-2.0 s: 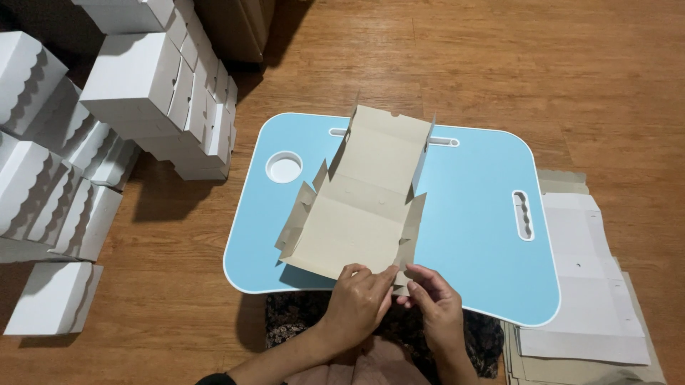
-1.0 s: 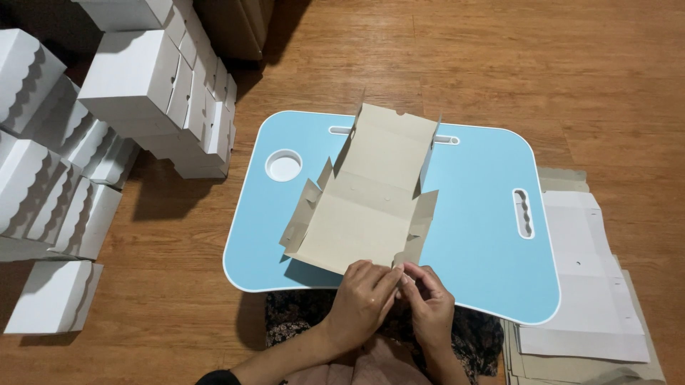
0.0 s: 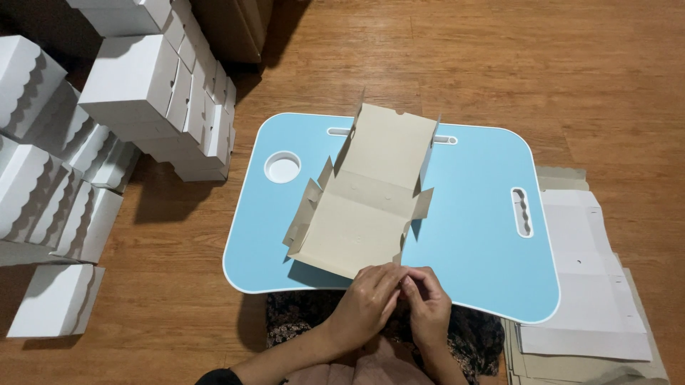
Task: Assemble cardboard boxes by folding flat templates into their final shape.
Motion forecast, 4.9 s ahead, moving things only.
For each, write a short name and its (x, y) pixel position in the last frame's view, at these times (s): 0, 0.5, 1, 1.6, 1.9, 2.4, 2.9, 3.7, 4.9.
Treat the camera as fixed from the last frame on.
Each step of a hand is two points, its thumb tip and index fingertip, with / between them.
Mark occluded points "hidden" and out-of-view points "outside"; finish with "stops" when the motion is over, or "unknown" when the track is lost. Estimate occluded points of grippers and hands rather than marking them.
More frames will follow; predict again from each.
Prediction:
cardboard box template: (368, 194) (382, 193) (391, 197) (396, 197) (399, 197) (399, 199) (398, 199) (398, 197) (383, 190)
left hand: (398, 290)/(408, 268) (346, 250)/(354, 224) (347, 260)/(351, 250) (363, 273)/(364, 263) (370, 270)/(371, 262) (372, 269)/(367, 262) (371, 265)/(366, 260) (363, 259)/(360, 243) (309, 197)/(310, 182)
right hand: (404, 278)/(399, 271) (441, 271)/(438, 256) (398, 287)/(400, 268) (378, 286)/(376, 265) (384, 282)/(384, 261) (378, 284)/(377, 265) (377, 282)/(374, 264) (368, 286)/(364, 266) (457, 242)/(460, 225)

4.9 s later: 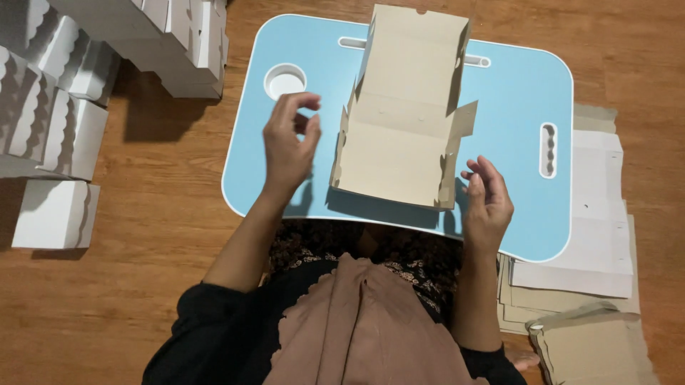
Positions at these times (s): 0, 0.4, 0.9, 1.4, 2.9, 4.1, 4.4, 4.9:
cardboard box template: (402, 112) (391, 105) (388, 108) (386, 104) (391, 110) (410, 122) stops
left hand: (317, 116)/(319, 98) (463, 98)/(465, 89) (455, 98)/(454, 101) (422, 127)/(434, 118) (432, 150)/(443, 136) (345, 138)/(346, 150) (352, 136)/(353, 148) (354, 134)/(356, 148)
right hand: (474, 176)/(480, 158) (461, 152)/(461, 141) (461, 160)/(465, 131) (451, 147)/(457, 127) (443, 140)/(453, 136) (365, 137)/(365, 132) (381, 147)/(377, 143) (380, 152)/(376, 147)

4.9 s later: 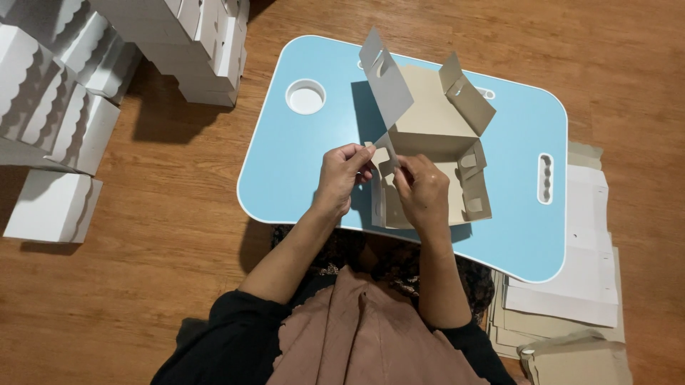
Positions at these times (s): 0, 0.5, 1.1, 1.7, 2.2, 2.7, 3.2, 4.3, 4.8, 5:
cardboard box template: (430, 144) (432, 146) (424, 151) (425, 153) (426, 141) (405, 160) (403, 166) (387, 165) (390, 163) (383, 160)
left hand: (374, 148)/(374, 161) (377, 148)/(374, 159) (371, 153)/(369, 160) (361, 103)/(353, 103) (390, 107)/(389, 81) (455, 213)/(437, 171) (441, 190)/(450, 184) (456, 187)/(455, 190) (453, 191)/(454, 186) (449, 188)/(454, 176)
right hand: (398, 166)/(394, 161) (387, 172)/(386, 169) (390, 171)/(384, 161) (521, 117)/(519, 109) (481, 129)/(519, 93) (441, 185)/(489, 153) (491, 187)/(500, 169) (460, 194)/(491, 178) (459, 192)/(487, 179) (448, 194)/(485, 179)

